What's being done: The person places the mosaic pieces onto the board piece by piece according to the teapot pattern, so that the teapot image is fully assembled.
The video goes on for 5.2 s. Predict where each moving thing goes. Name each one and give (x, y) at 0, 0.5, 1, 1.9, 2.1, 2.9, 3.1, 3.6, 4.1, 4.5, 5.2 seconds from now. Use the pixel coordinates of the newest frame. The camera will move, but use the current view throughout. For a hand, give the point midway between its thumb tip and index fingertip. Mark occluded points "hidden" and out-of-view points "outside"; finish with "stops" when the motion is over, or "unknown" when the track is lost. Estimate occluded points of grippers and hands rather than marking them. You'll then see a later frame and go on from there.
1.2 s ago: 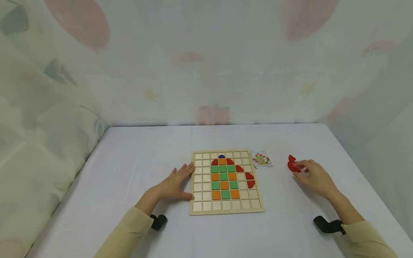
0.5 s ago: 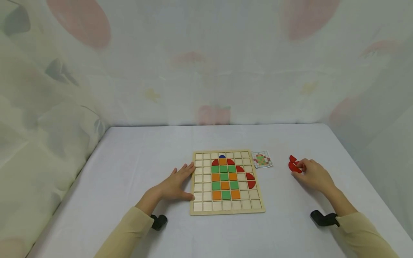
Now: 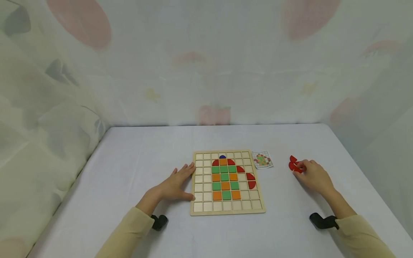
red quarter-circle mosaic piece: (297, 169) (294, 171) (278, 175) (252, 192) (248, 194) (245, 194) stops
right hand: (294, 172) (290, 174) (274, 178) (246, 195) (242, 197) (238, 197) (238, 197) (239, 197) (248, 188) (268, 175) (290, 168)

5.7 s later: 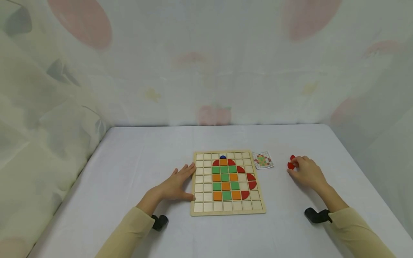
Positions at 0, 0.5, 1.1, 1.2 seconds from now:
red quarter-circle mosaic piece: (291, 166) (291, 165) (276, 162) hidden
right hand: (288, 168) (289, 168) (273, 165) unknown

